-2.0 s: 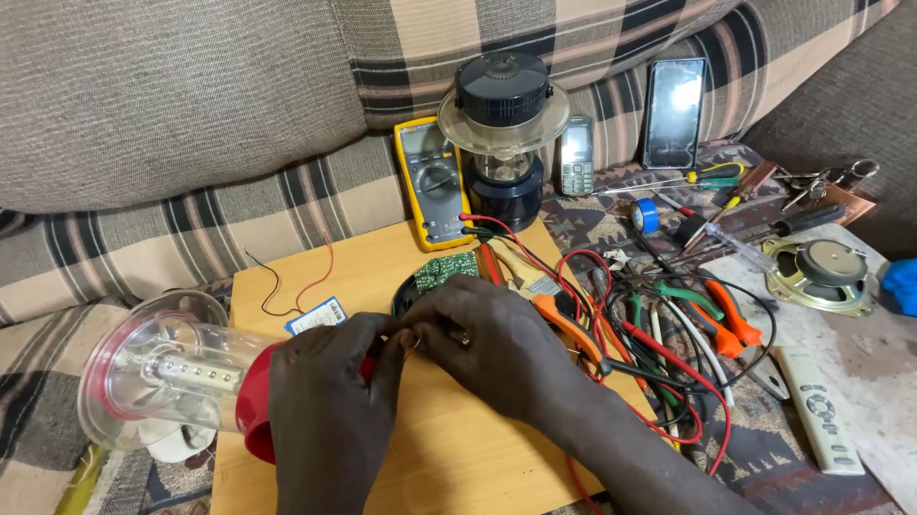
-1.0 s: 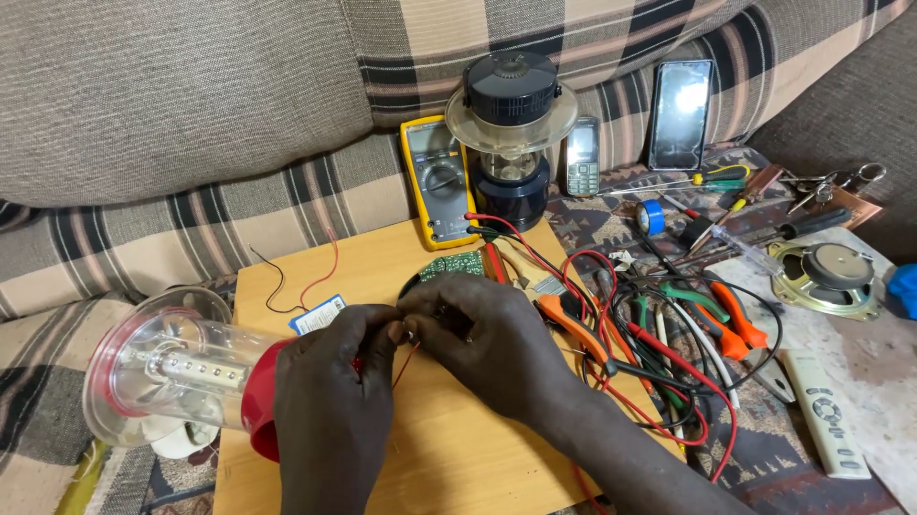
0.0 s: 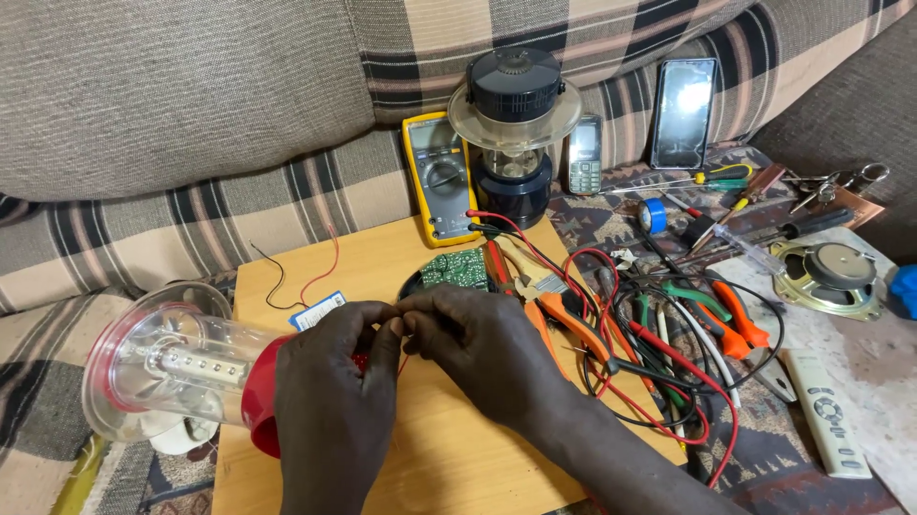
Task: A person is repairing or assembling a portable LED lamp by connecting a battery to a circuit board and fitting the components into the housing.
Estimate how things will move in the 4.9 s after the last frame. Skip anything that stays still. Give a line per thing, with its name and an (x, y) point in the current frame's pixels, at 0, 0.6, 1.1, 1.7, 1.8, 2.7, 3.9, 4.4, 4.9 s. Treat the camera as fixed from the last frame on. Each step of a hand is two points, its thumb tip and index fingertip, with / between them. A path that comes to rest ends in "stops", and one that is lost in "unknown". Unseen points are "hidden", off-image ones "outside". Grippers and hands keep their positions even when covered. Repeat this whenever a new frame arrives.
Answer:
right hand: (413, 318)/(394, 314) (417, 326)/(411, 328) (414, 327)/(433, 338) (425, 308)/(415, 323) (423, 304)/(408, 301) (419, 329)/(420, 318) (413, 318)/(404, 319) (413, 315)/(420, 337) (412, 316)/(414, 337)

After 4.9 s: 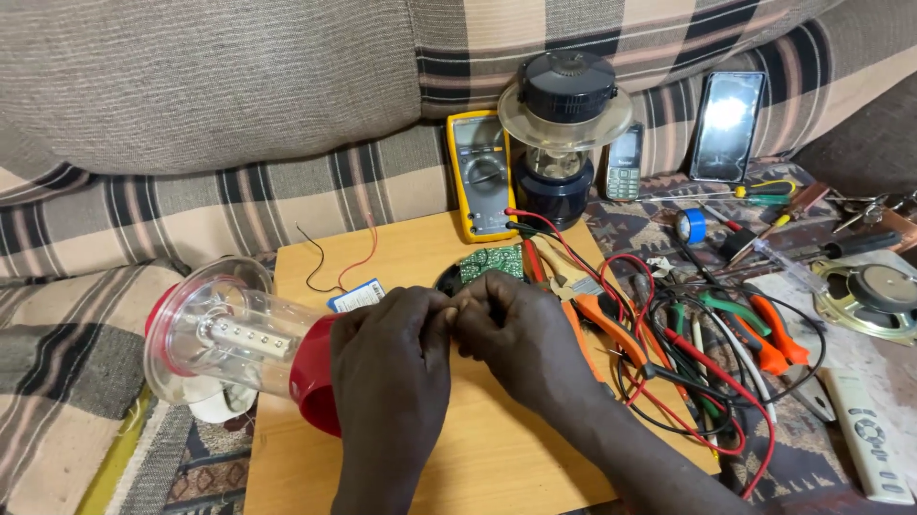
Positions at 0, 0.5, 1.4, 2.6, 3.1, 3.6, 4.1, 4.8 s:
left hand: (449, 311)/(449, 311) (449, 304)/(447, 305) (436, 297)/(439, 299) (416, 286)/(408, 282) (419, 288)/(416, 277) (419, 305)/(407, 293) (389, 298)/(379, 284) (388, 291)/(385, 281)
right hand: (459, 306)/(460, 326) (458, 297)/(453, 313) (470, 329)/(471, 332) (491, 294)/(494, 307) (485, 306)/(488, 306) (366, 269)/(372, 263) (342, 305)/(308, 285) (321, 293)/(372, 261)

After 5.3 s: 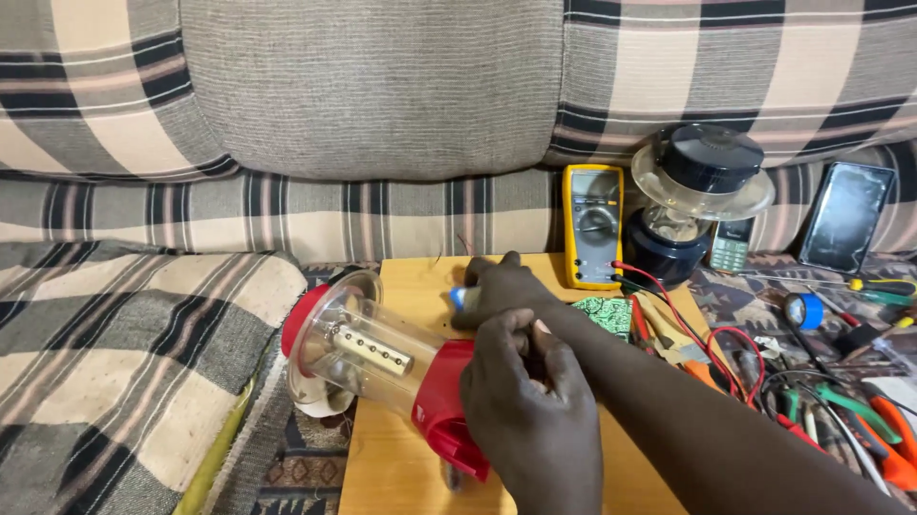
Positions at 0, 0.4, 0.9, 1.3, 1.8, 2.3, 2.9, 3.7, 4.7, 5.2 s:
blue and white battery pack with leads: (467, 299) (620, 311) (623, 421) (590, 384) (619, 369) (638, 364) (624, 372) hidden (689, 403) (708, 400)
round black lamp base with green circuit board: (602, 320) (602, 320) (602, 320) (543, 300) stops
left hand: (536, 336)/(530, 322) (541, 336)/(536, 325) (538, 334)/(535, 323) (540, 331)/(539, 322) (543, 333)/(539, 316) (575, 350)/(570, 321) (577, 352)/(570, 331) (570, 360)/(563, 322) (572, 357)/(570, 339) (581, 357)/(578, 350)
right hand: (448, 320)/(466, 282) (605, 332)/(618, 292) (601, 444)/(632, 404) (576, 410)/(590, 348) (616, 372)/(617, 360) (569, 375)/(563, 368) (636, 349)/(628, 344) (597, 385)/(588, 339) (619, 344)/(609, 351) (598, 370)/(589, 386)

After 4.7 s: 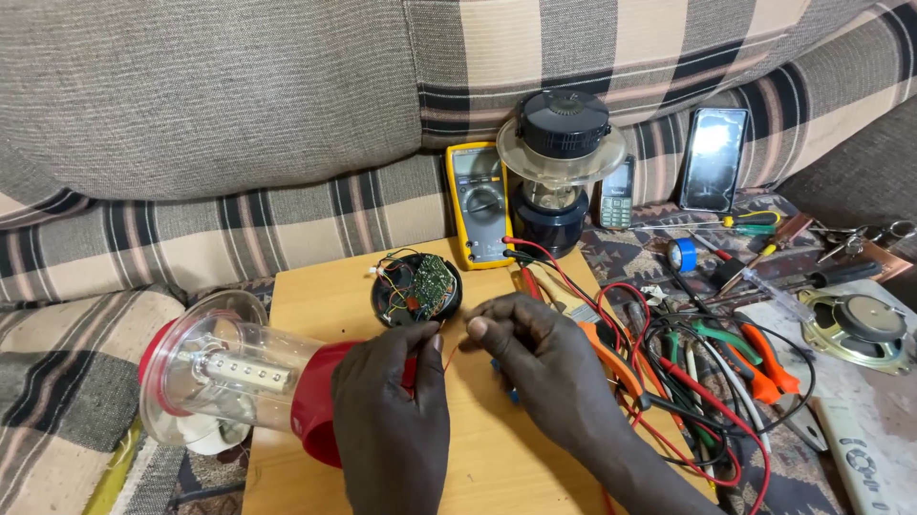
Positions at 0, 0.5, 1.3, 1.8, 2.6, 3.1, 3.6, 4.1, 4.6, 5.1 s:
left hand: (432, 345)/(430, 327) (439, 343)/(438, 336) (446, 347)/(436, 345) (441, 342)/(429, 333) (450, 353)/(443, 346) (443, 338)/(438, 341) (442, 350)/(443, 343) (439, 347)/(443, 343) (437, 345)/(441, 342) (436, 353)/(441, 346)
right hand: (474, 324)/(469, 332) (457, 353)/(457, 369) (466, 338)/(459, 327) (472, 335)/(455, 313) (469, 338)/(464, 336) (467, 353)/(452, 330) (465, 352)/(447, 335) (462, 352)/(443, 330) (463, 354)/(443, 333) (454, 352)/(440, 339)

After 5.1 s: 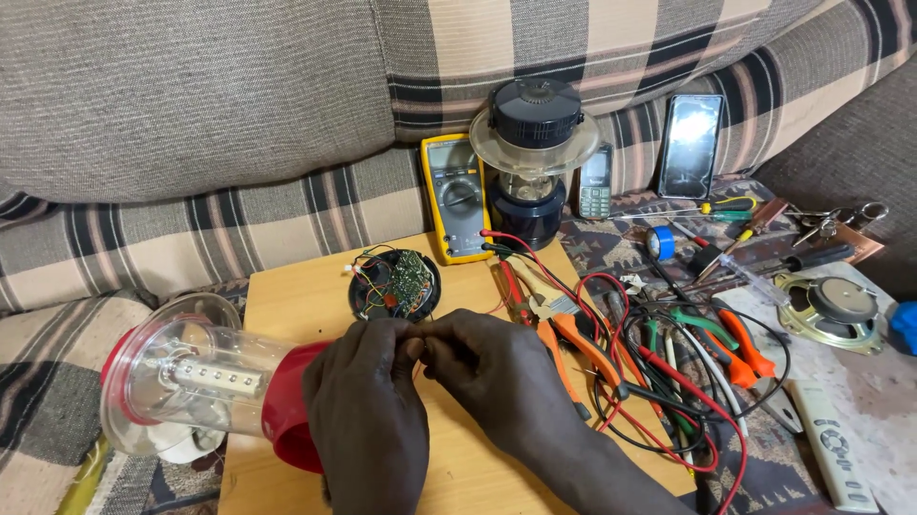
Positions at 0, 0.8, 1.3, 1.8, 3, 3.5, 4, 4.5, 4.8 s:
right hand: (427, 347)/(413, 335) (440, 351)/(457, 359) (443, 323)/(433, 338) (437, 339)/(428, 351) (454, 326)/(457, 325) (433, 336)/(412, 326) (429, 337)/(416, 340) stops

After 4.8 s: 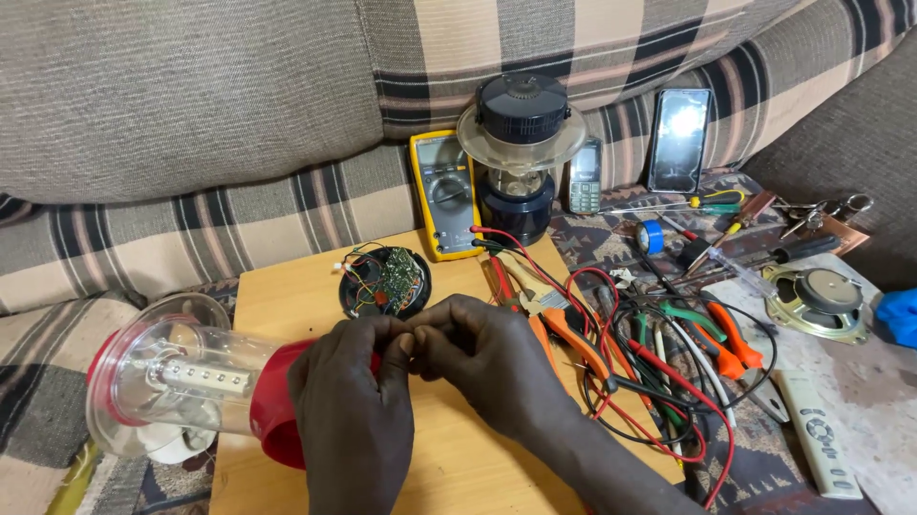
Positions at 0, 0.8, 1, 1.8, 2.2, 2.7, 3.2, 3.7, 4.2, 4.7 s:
left hand: (406, 342)/(402, 335) (405, 339)/(399, 333) (409, 340)/(403, 335) (407, 355)/(414, 340) (404, 360)/(419, 343) (401, 346)/(416, 337) (414, 340)/(411, 342) stops
right hand: (417, 335)/(406, 337) (419, 331)/(397, 329) (425, 333)/(412, 331) (438, 343)/(429, 344) (443, 348)/(425, 349) (447, 325)/(446, 330) (421, 337)/(408, 311) (439, 321)/(420, 311) (437, 334)/(405, 299) (428, 334)/(418, 321)

